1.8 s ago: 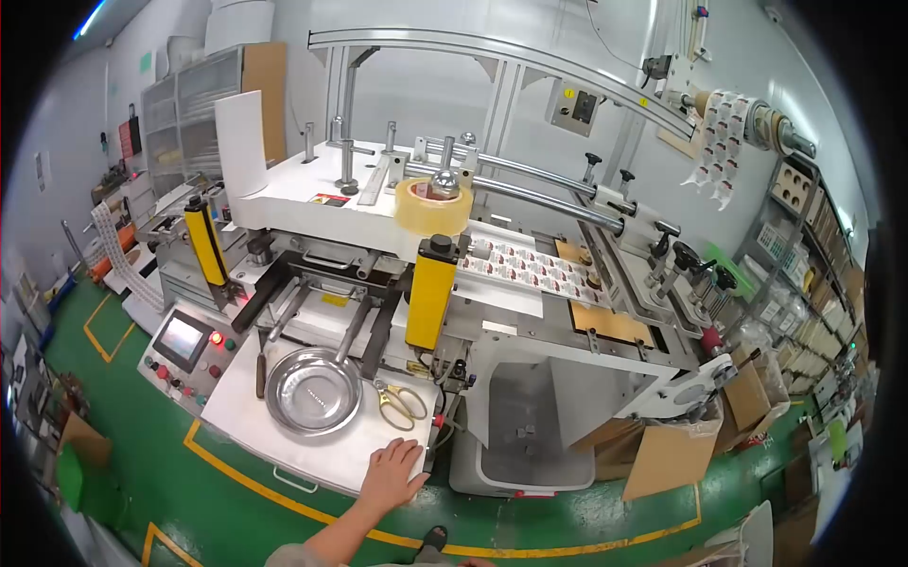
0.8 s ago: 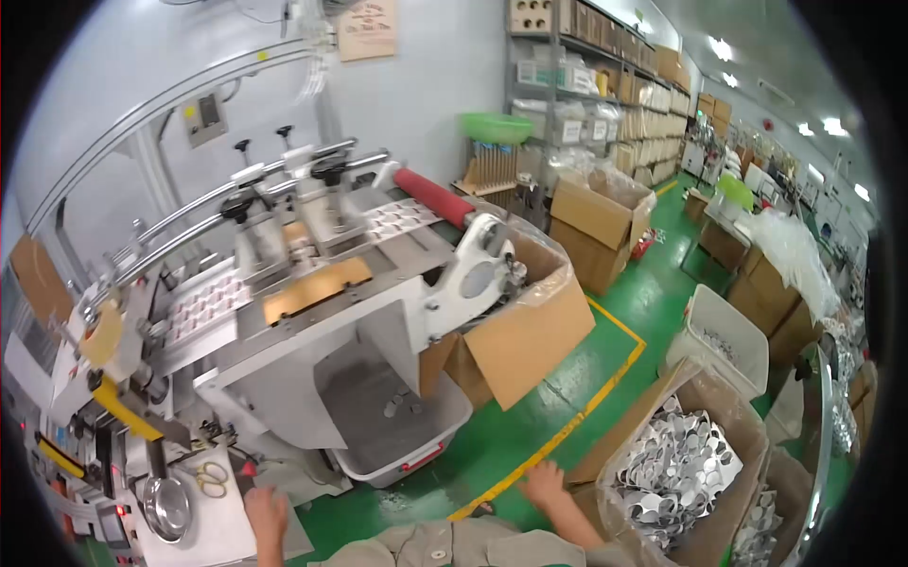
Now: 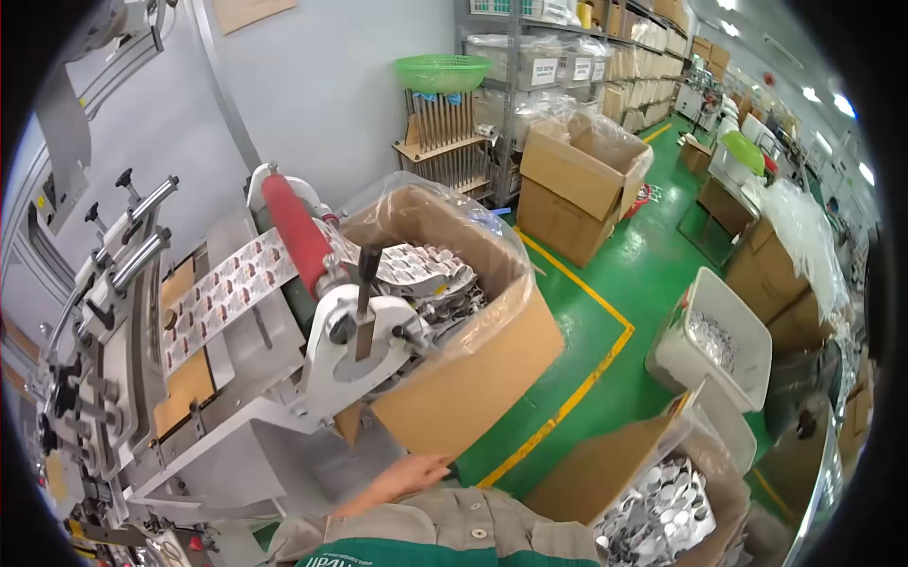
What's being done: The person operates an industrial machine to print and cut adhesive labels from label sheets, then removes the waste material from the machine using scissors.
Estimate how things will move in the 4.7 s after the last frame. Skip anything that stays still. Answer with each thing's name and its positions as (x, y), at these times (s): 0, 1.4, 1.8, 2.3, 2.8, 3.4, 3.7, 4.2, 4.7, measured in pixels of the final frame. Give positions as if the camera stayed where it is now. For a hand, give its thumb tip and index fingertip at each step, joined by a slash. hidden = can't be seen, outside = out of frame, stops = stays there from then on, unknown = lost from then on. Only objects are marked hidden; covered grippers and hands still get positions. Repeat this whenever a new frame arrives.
printed label web strip: (241, 283) (393, 267) (404, 248) (338, 263) (346, 245) (296, 222) (322, 229) (339, 235) (314, 268)
round labels with yellow tape: hidden hidden hidden hidden hidden hidden hidden (475, 167) (427, 283)
left hand: (446, 472)/(450, 456) (458, 243)/(441, 238) (424, 184)/(415, 184) (374, 163)/(356, 174) (437, 250)/(415, 254) (428, 222)/(418, 232) (422, 186)/(415, 198) (396, 114)/(387, 126) (346, 139)/(341, 153)
right hand: (538, 525)/(543, 523) (543, 265)/(538, 265) (448, 205)/(433, 196) (416, 151)/(413, 161) (403, 93)/(401, 103) (352, 70)/(344, 80) (343, 87)/(337, 96) (378, 139)/(372, 147) (431, 279)/(425, 272)

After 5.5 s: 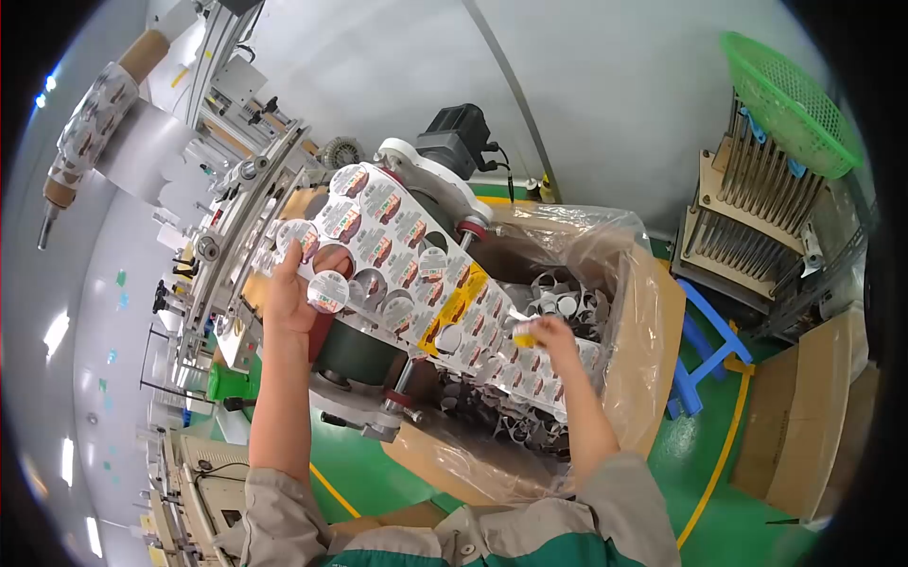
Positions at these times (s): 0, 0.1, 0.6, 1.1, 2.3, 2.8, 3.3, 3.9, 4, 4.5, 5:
round labels with yellow tape: (524, 336) (509, 303) (491, 291) (478, 280) (462, 311) (474, 309) (476, 302) (496, 306) (485, 311) (484, 318) (495, 301)
right hand: (530, 332)/(532, 326) (521, 300)/(522, 295) (494, 282)/(492, 275) (490, 273)/(489, 269) (472, 306)/(473, 304) (480, 302)/(476, 291) (488, 297)/(484, 292) (503, 299)/(500, 293) (493, 305)/(490, 301) (486, 313)/(479, 308) (507, 311)/(503, 306)

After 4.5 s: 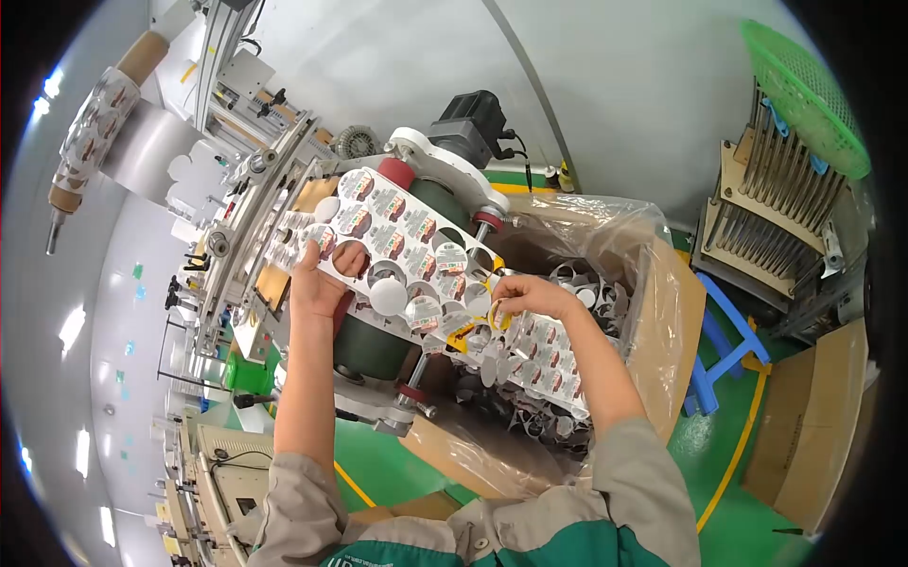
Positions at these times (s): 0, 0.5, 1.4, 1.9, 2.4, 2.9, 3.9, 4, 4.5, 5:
printed label web strip: (409, 258) (417, 256) (428, 261) (427, 260) (426, 259) (430, 263) (486, 306) (482, 316) (475, 325) (489, 333)
round labels with yellow tape: (499, 315) (511, 297) (532, 320) (505, 353) (469, 344) (458, 343) (549, 452) (559, 442) (567, 437) hidden
left hand: (310, 239)/(333, 236) (318, 237)/(343, 233) (337, 238)/(362, 234) unknown
right hand: (501, 309)/(494, 304) (524, 308)/(519, 302) (540, 313)/(539, 309) (511, 344)/(507, 321) (470, 339)/(475, 320) (457, 338)/(462, 325) (550, 451)/(555, 444) (559, 441)/(565, 437) (568, 436)/(573, 430) (563, 436)/(562, 430)

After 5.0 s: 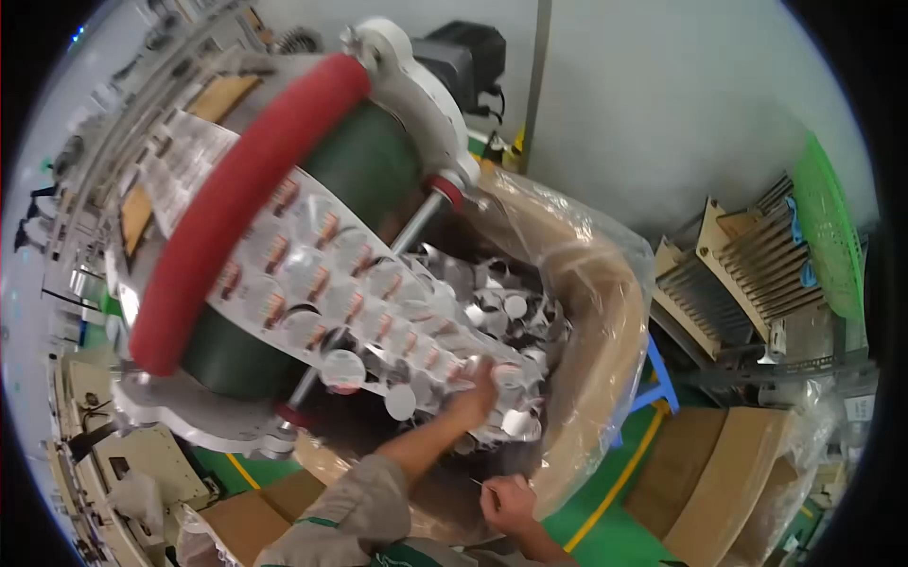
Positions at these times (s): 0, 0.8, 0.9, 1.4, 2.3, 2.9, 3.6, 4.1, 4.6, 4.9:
printed label web strip: (397, 326) (373, 324) (375, 324) (333, 307) (323, 299) (324, 297) (319, 270) stops
round labels with yellow tape: hidden hidden hidden hidden hidden hidden (502, 475) (564, 562) outside (663, 527)
left hand: (487, 395)/(494, 370) (467, 425)/(480, 413) (478, 451)/(495, 433) (305, 363)/(272, 345) (312, 360)/(308, 338) (319, 365)/(312, 341) (383, 438)/(365, 405) outside/(571, 556) outside (519, 517)/(531, 493)
right hand: (487, 489)/(489, 484) (493, 494)/(493, 484) (494, 495)/(496, 489) (488, 492)/(485, 490) (484, 489)/(483, 483) (479, 496)/(479, 487) (509, 477)/(513, 468) (574, 545)/(568, 534) outside/(590, 565) (670, 528)/(668, 517)

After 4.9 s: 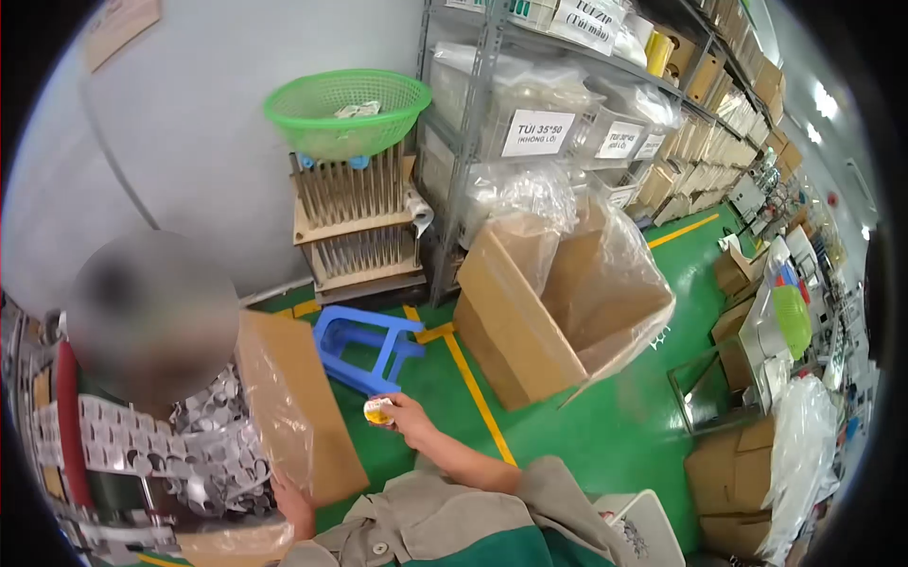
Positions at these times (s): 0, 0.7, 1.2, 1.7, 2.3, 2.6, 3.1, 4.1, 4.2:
round labels with yellow tape: (379, 411) (376, 80) hidden hidden hidden hidden hidden hidden hidden
left hand: (302, 489)/(276, 467) (288, 485)/(277, 463) (297, 480)/(276, 456) outside outside outside outside unknown
right hand: (382, 406)/(377, 402) (388, 82)/(405, 76) (304, 416)/(307, 419) (302, 480)/(295, 454) (281, 476)/(281, 458) (229, 525)/(222, 510) outside unknown

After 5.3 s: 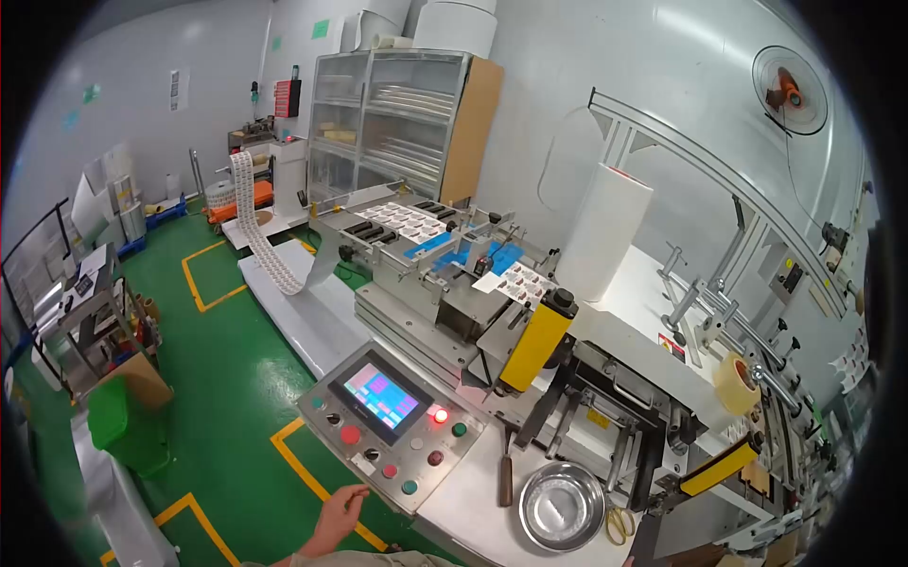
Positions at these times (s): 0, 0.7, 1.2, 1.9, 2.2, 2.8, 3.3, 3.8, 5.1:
left hand: (361, 498)/(364, 488) (393, 431)/(402, 423) (342, 380)/(350, 373) (292, 354)/(298, 347) (286, 355)/(291, 348) (278, 355)/(284, 350) (272, 356)/(278, 350) (273, 356)/(279, 351) (411, 251)/(417, 250)
right hand: (626, 557)/(624, 558) (586, 553)/(580, 558) (447, 319)/(449, 304) (495, 282)/(496, 277) (494, 282)/(495, 276) (492, 280)/(494, 278) (493, 282)/(494, 276) (491, 280)/(494, 277) (411, 469)/(409, 467)

